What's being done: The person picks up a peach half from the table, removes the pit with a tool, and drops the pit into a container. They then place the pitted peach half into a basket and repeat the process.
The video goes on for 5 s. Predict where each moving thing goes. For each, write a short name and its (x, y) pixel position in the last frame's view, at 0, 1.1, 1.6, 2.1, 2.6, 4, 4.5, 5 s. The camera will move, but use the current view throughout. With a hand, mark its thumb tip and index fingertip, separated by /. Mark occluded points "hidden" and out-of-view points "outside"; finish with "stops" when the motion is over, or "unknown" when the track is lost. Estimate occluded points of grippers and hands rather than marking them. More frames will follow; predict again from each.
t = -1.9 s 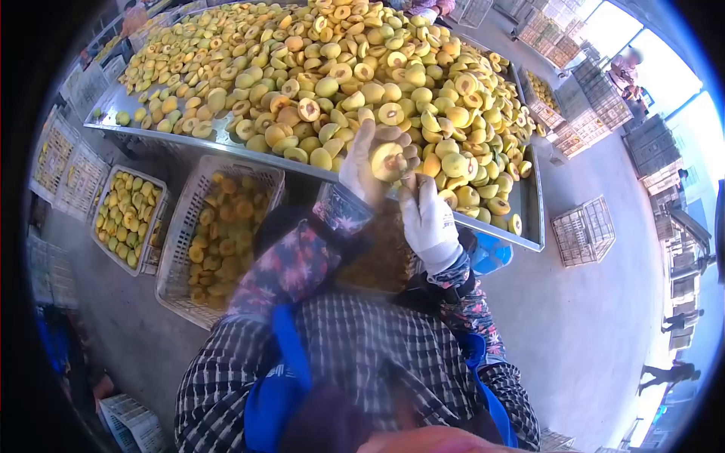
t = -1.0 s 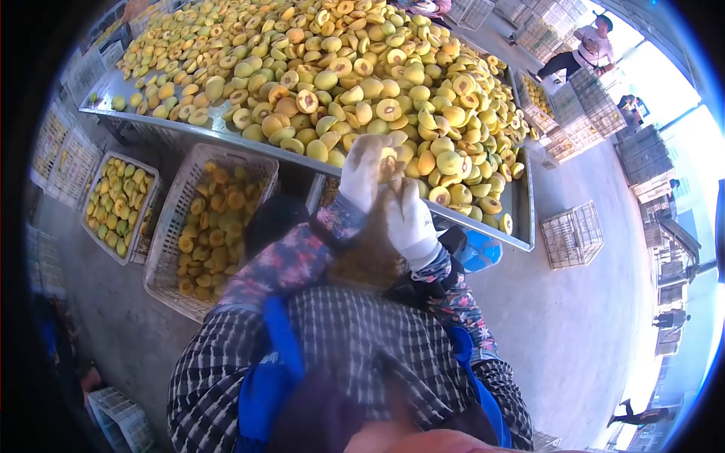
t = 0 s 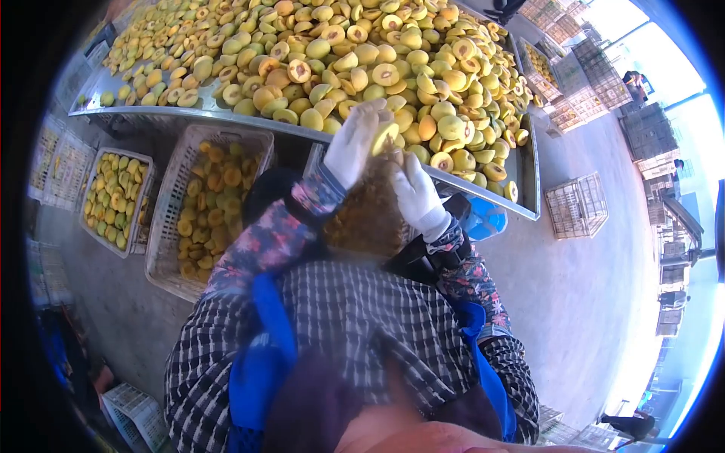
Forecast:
pitting tool: (395, 156) (379, 171) (388, 200) (389, 205) (405, 192) (397, 147) (385, 156) (378, 159)
yellow peach half: (385, 138) (382, 156) (314, 131) hidden hidden hidden hidden hidden
yellow peach half: hidden (354, 110) (354, 110) (358, 111) (367, 103) (386, 123) (379, 141) (380, 146)
left hand: (373, 120)/(386, 114) (370, 110)/(382, 134) (309, 97)/(315, 100) (362, 109)/(351, 103) (367, 109)/(371, 94) (376, 108)/(384, 101) (366, 98)/(393, 123) (377, 107)/(391, 122)
right hand: (388, 177)/(392, 168) (382, 188)/(374, 185) (393, 218)/(395, 202) (395, 223)/(389, 200) (399, 215)/(403, 184) (394, 169)/(394, 155) (389, 167)/(384, 168) (385, 168)/(374, 184)

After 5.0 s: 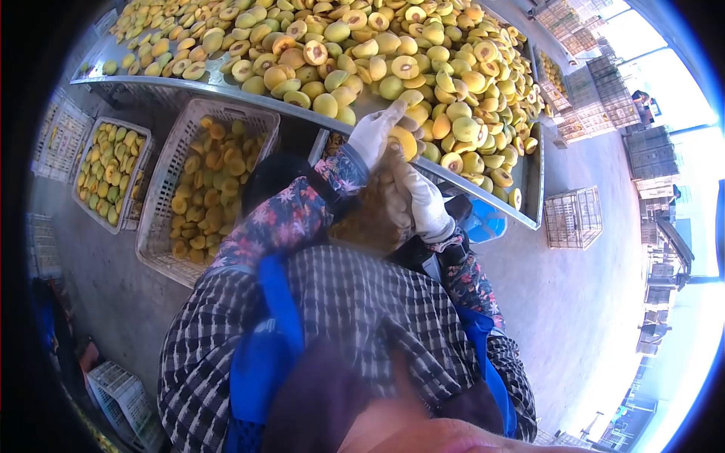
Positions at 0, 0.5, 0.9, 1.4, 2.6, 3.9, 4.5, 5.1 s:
pitting tool: (397, 156) (410, 208) (407, 201) (418, 162) (400, 156) (386, 160) (398, 187) (398, 205)
yellow peach half: hidden hidden (346, 65) (375, 92) (399, 135) (391, 141) (356, 127) hidden
left hand: (402, 102)/(413, 118) (281, 96)/(269, 87) (360, 101)/(353, 84) (365, 70)/(383, 72) (395, 110)/(403, 110) (379, 100)/(393, 120) (351, 95)/(360, 101) (349, 88)/(342, 64)
right hand: (404, 166)/(390, 181) (411, 225)/(416, 203) (408, 223)/(407, 189) (418, 182)/(426, 159) (395, 175)/(410, 155) (384, 180)/(381, 160) (404, 210)/(402, 198) (399, 219)/(402, 208)

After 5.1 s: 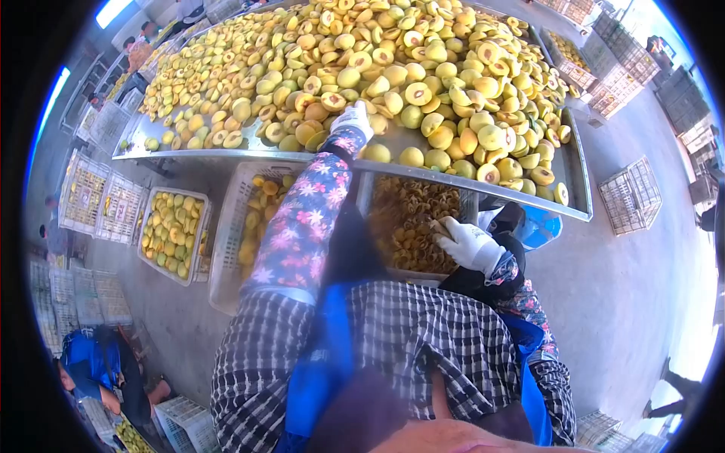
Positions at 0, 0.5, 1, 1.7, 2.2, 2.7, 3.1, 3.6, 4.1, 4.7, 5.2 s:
pitting tool: (438, 228) (423, 164) (434, 160) (436, 171) (433, 185) (433, 178) (428, 182) (424, 185) (420, 195) stops
yellow peach half: (373, 121) (395, 143) (419, 149) (416, 160) (420, 168) (421, 164) (417, 167) (417, 164) (417, 176) (422, 181) (424, 185)
left hand: (373, 128)/(360, 108) (365, 118)/(398, 116) (392, 126)/(423, 120) (388, 136)/(415, 134) (401, 138)/(417, 146) (395, 139)/(414, 141) (393, 148)/(411, 149) (398, 147)/(415, 149) (406, 142)/(421, 157) (425, 151)/(429, 160) (427, 153)/(430, 165)
right hand: (440, 241)/(443, 230) (427, 186)/(430, 165) (432, 178)/(438, 163) (436, 191)/(442, 173) (431, 201)/(440, 185) (430, 195)/(438, 181) (422, 202)/(431, 185) (423, 209)/(422, 196) (422, 206)/(418, 206) (423, 212)/(426, 210) (424, 216)/(420, 217)

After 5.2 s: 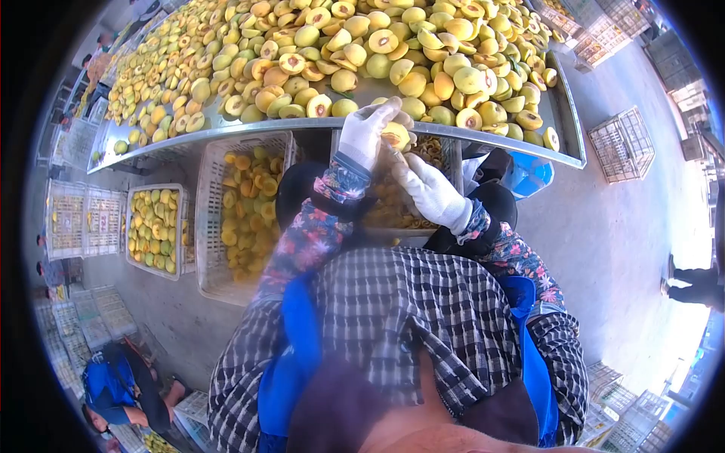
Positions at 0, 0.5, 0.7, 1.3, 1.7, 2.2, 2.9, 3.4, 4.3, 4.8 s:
pitting tool: (393, 154) (406, 170) (432, 192) (420, 180) (377, 118) (382, 138) (388, 151) (413, 174) (434, 171) (423, 159)
yellow peach half: (394, 136) (350, 131) hidden hidden hidden hidden hidden hidden hidden hidden
yellow peach half: (319, 106) (319, 106) (319, 106) (327, 94) (347, 100) (364, 117) (384, 135) (385, 132) hidden hidden
yellow peach half: hidden hidden hidden hidden (291, 112) (291, 112) (291, 112) (291, 112) (289, 110) (306, 79)
left hand: (393, 100)/(399, 113) (334, 96)/(350, 100) (283, 124)/(277, 121) (330, 88)/(325, 82) (310, 75)/(345, 73) (346, 78)/(372, 94) (376, 100)/(393, 114) (375, 101)/(387, 106) (295, 109)/(294, 93) (290, 70)/(299, 69)
right hand: (398, 170)/(395, 172) (420, 190)/(412, 198) (434, 205)/(432, 187) (420, 193)/(418, 173) (381, 138)/(385, 107) (389, 159)/(392, 136) (404, 156)/(384, 166) (426, 184)/(421, 191) (437, 185)/(441, 176) (428, 178)/(425, 169)

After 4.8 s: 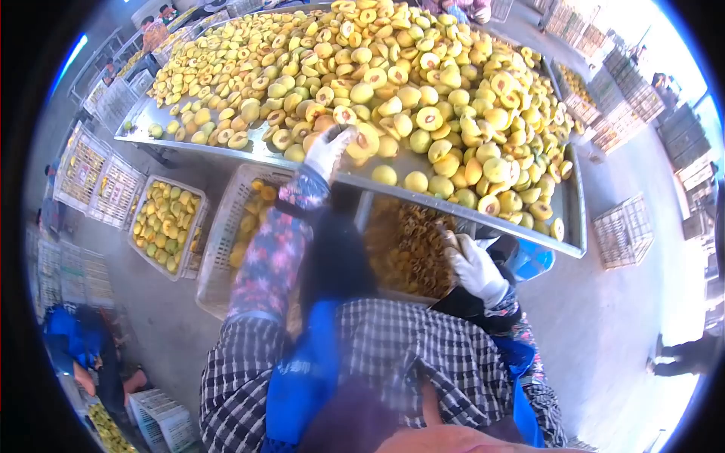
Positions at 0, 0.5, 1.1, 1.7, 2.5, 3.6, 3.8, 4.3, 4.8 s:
pitting tool: (449, 238) (427, 185) (439, 188) (427, 219) (445, 278) (444, 233) (455, 192) (426, 140) (432, 158)
yellow peach half: (361, 140) (410, 171) (420, 188) (414, 202) (442, 240) hidden hidden hidden hidden
yellow peach half: (386, 146) (386, 146) (386, 146) (386, 146) (386, 146) (359, 139) (377, 125) (417, 121) (422, 131)
left hand: (351, 129)/(357, 128) (380, 138)/(421, 143) (391, 158)/(432, 156) (390, 154)/(418, 177) (433, 193)/(443, 211) (366, 162)/(365, 138) (374, 114)/(380, 114) (397, 105)/(415, 106) (418, 134)/(419, 117)
right hand: (450, 254)/(449, 246) (428, 204)/(434, 188) (438, 204)/(442, 185) (424, 238)/(435, 223) (466, 288)/(437, 292) (455, 250)/(443, 229) (459, 205)/(452, 186) (426, 155)/(432, 139) (427, 173)/(435, 161)

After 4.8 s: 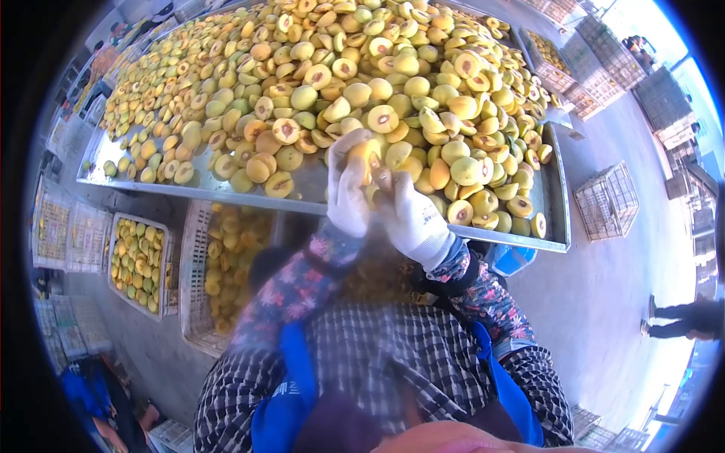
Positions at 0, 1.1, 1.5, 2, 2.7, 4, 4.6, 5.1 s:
pitting tool: (384, 181) (399, 187) (395, 208) (391, 260) (376, 280) (358, 268) (368, 255) (347, 204)
yellow peach half: (365, 160) (393, 159) (384, 178) (227, 200) hidden hidden hidden hidden
yellow peach half: hidden hidden hidden hidden (243, 156) (243, 156) (253, 164) (331, 178)
left hand: (360, 165)/(362, 136) (384, 156)/(393, 136) (369, 155)/(374, 160) (200, 190)/(217, 179) (265, 244)/(260, 228) (203, 195)/(198, 187) (212, 154)/(238, 139) (270, 155)/(327, 148)
right hand: (380, 202)/(389, 185) (393, 205)/(400, 192) (404, 220)/(389, 207) (399, 277)/(392, 252) (379, 287)/(377, 268) (362, 282)/(357, 271) (372, 270)/(366, 248) (351, 227)/(358, 204)

